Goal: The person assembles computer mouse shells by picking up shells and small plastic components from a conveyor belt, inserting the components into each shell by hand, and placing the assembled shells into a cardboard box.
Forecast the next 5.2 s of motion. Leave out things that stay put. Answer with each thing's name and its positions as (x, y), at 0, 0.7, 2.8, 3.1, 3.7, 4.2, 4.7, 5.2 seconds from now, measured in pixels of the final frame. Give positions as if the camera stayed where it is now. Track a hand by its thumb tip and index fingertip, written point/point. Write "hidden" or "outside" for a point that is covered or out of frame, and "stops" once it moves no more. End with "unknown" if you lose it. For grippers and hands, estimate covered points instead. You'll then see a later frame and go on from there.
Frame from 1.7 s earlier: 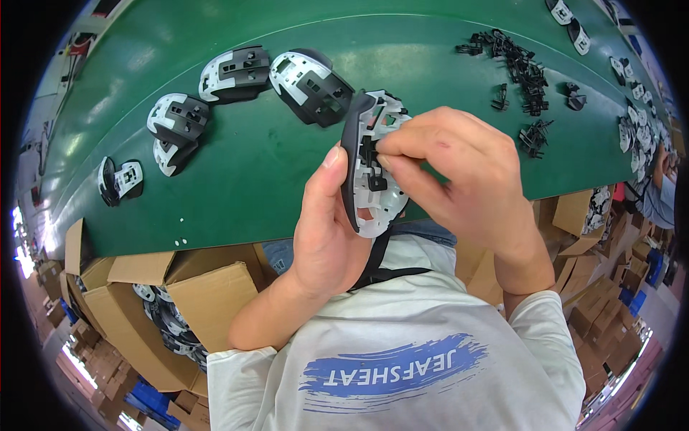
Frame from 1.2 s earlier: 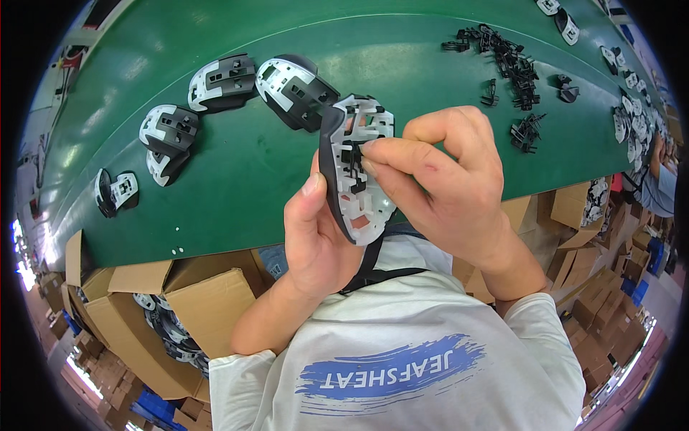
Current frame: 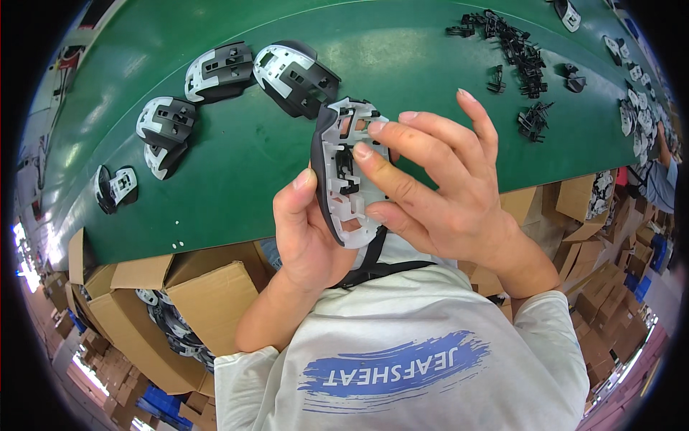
black and white mouse shell: (296, 79) (296, 79) (296, 79) (296, 79) (320, 70) (341, 156) (354, 168) (357, 166)
small black plastic component: hidden hidden hidden (504, 130) (469, 114) (344, 163) (349, 168) (352, 161)
left hand: (280, 177)/(347, 126) (325, 178)/(350, 111) (127, 306)/(126, 302) (90, 214)/(80, 201) (312, 103)/(340, 41) (279, 117)/(344, 92) (289, 140)/(361, 103) (298, 135)/(364, 102)
right hand: (371, 208)/(364, 153) (377, 235)/(364, 196) (504, 105)/(500, 87) (516, 133)/(521, 120) (482, 116)/(471, 99) (378, 163)/(352, 138) (371, 159)/(363, 146) (372, 160)/(360, 149)

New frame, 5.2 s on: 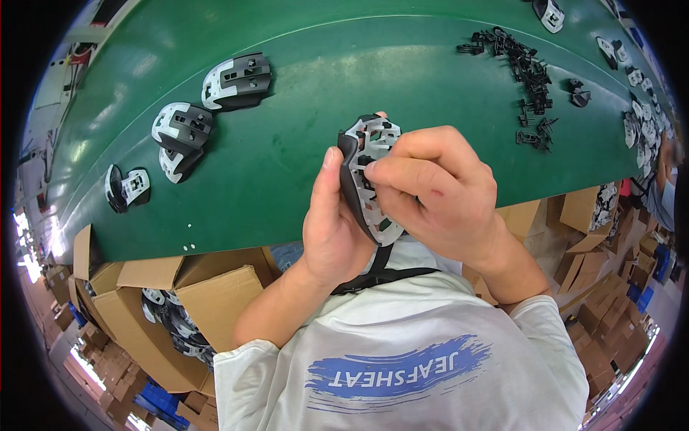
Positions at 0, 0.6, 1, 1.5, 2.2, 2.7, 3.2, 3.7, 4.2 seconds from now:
black and white mouse shell: (370, 179) (378, 186) (381, 182) (375, 174) (364, 158) (339, 176) (171, 273) (227, 345) hidden
small black plastic component: (367, 176) (373, 187) (370, 182) (377, 173) (354, 158) (324, 176) (159, 282) hidden hidden
left hand: (316, 148)/(379, 119) (316, 152)/(382, 125) (315, 154)/(379, 123) (333, 152)/(374, 120) (304, 132)/(361, 116) (266, 148)/(334, 112) (139, 293)/(142, 264) (230, 350)/(219, 341) (164, 179)/(153, 140)
right hand: (386, 175)/(376, 165) (392, 207)/(385, 173) (407, 230)/(399, 198) (398, 232)/(379, 208) (395, 212)/(373, 194) (539, 142)/(543, 127) (523, 113)/(519, 97) (503, 82)/(496, 66) (506, 116)/(503, 96)

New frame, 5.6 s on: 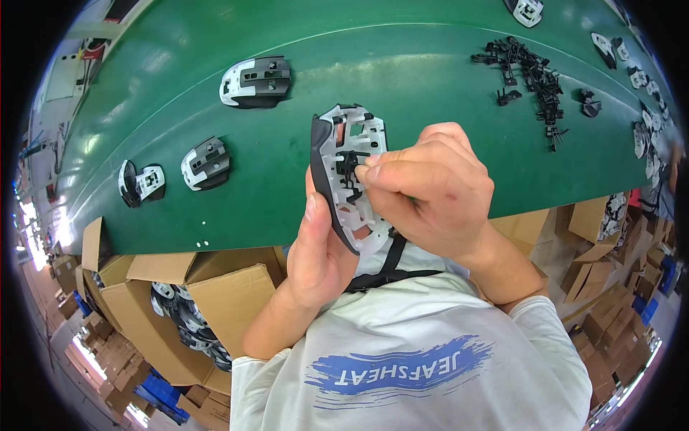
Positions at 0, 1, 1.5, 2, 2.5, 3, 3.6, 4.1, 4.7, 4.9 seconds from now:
black and white mouse shell: (350, 178) (354, 179) (353, 174) (365, 159) (354, 142) (302, 171) (135, 275) (213, 365) hidden hidden
small black plastic component: (350, 175) (350, 175) (352, 176) (349, 158) (347, 139) (297, 171) (133, 275) hidden hidden hidden
small black plastic component: hidden hidden hidden hidden hidden hidden hidden hidden (481, 113) (487, 131)
left hand: (301, 192)/(335, 132) (289, 187)/(340, 134) (325, 199)/(333, 135) (348, 197)/(341, 123) (302, 147)/(339, 101) (240, 173)/(295, 117) (125, 297)/(122, 259) (204, 361)/(205, 364) (127, 225)/(112, 212) (151, 187)/(139, 156)
right hand: (370, 176)/(378, 176) (384, 224)/(372, 169) (382, 233)/(364, 204) (398, 220)/(378, 202) (407, 184)/(386, 156) (514, 103)/(514, 86) (511, 100)/(511, 92) (498, 82)/(493, 68) (489, 115)/(490, 108) (496, 133)/(496, 126)

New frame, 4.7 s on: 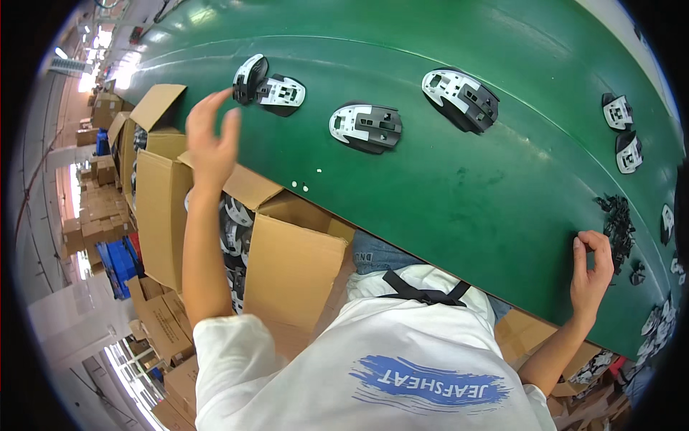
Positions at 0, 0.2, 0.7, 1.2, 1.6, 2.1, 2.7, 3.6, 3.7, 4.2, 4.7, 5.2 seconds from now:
black and white mouse shell: (282, 94) (284, 94) (363, 146) (482, 229) (500, 260) (493, 247) (498, 247) (501, 257) (502, 260) stops
small black plastic component: (577, 236) (573, 251) (515, 245) (506, 242) (550, 247) (533, 249) (501, 248) (502, 256) stops
left hand: (227, 115)/(218, 92) (277, 98)/(287, 62) (304, 111)/(373, 77) (445, 192)/(508, 173) (495, 204)/(528, 201) (483, 200)/(518, 186) (480, 223)/(506, 185) (499, 205)/(529, 201) (498, 207)/(529, 203) (500, 211)/(527, 204) (500, 222)/(525, 209) (502, 223)/(527, 205)
right hand: (581, 241)/(585, 237) (577, 256)/(580, 252) (524, 251)/(528, 239) (511, 251)/(522, 242) (560, 248)/(574, 236) (533, 257)/(552, 249) (508, 256)/(522, 255) (512, 269)/(518, 270) (511, 272)/(518, 272) (506, 280)/(512, 279) (504, 283)/(509, 281) (504, 273)/(514, 272)

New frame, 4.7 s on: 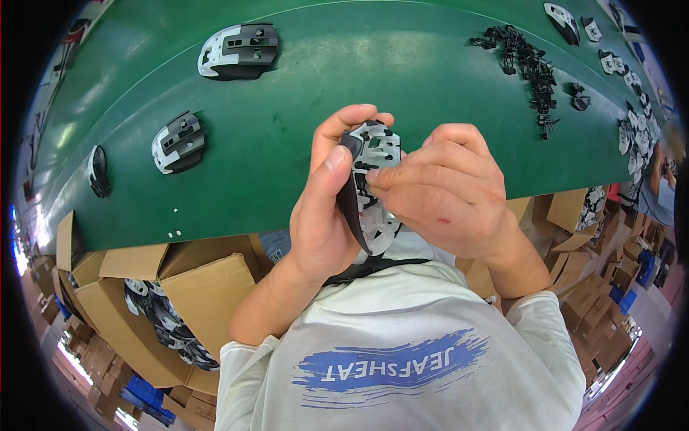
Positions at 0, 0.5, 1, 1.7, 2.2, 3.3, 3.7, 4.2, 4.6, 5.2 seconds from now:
black and white mouse shell: (369, 187) (367, 186) (360, 179) (352, 163) (365, 130) (195, 209) (195, 364) hidden hidden hidden
small black plastic component: (365, 187) (362, 183) (351, 176) hidden hidden (189, 204) hidden hidden hidden hidden
small black plastic component: hidden hidden hidden hidden hidden hidden (469, 50) (451, 69) (451, 94) (461, 88)
left hand: (318, 142)/(360, 104) (316, 142)/(359, 100) (301, 143)/(349, 87) (334, 156)/(340, 89) (309, 114)/(347, 77) (128, 219)/(153, 161) (176, 359)/(181, 351) (106, 299)/(103, 293) outside outside
right hand: (395, 202)/(395, 197) (386, 191)/(389, 184) (397, 222)/(387, 197) (381, 219)/(359, 200) (394, 191)/(367, 166) (490, 47)/(478, 29) (482, 54)/(476, 41) (461, 82)/(458, 61) (456, 109)/(459, 88) (486, 87)/(486, 67)

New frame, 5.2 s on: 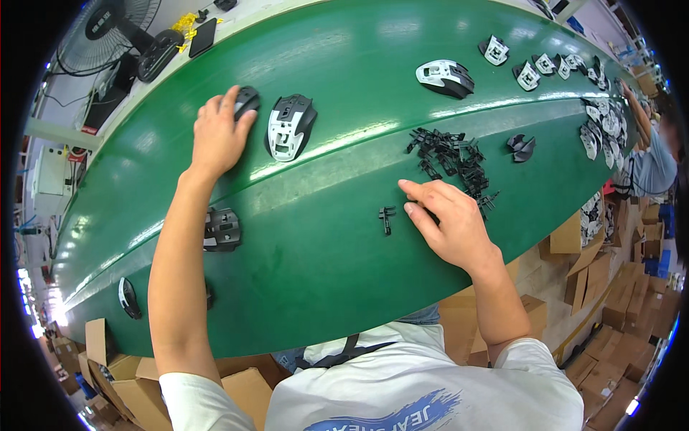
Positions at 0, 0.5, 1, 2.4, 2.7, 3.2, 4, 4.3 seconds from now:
black and white mouse shell: (241, 105) (218, 247) (247, 291) (277, 305) (281, 306) (281, 301) (274, 295) (217, 308)
small black plastic component: (386, 220) (390, 222) (270, 322) (272, 302) (275, 303) (275, 298) (275, 291) (217, 305)
left hand: (252, 113)/(239, 88) (185, 252)/(203, 203) (200, 296)/(226, 241) (224, 308)/(256, 260) (237, 314)/(274, 254) (256, 324)/(269, 249) (219, 293)/(256, 243) (178, 321)/(199, 268)
right hand: (409, 209)/(405, 190) (392, 231)/(389, 214) (292, 311)/(271, 305) (306, 321)/(281, 296) (328, 329)/(299, 319) (325, 335)/(294, 319) (333, 321)/(301, 321) (352, 279)/(337, 272)

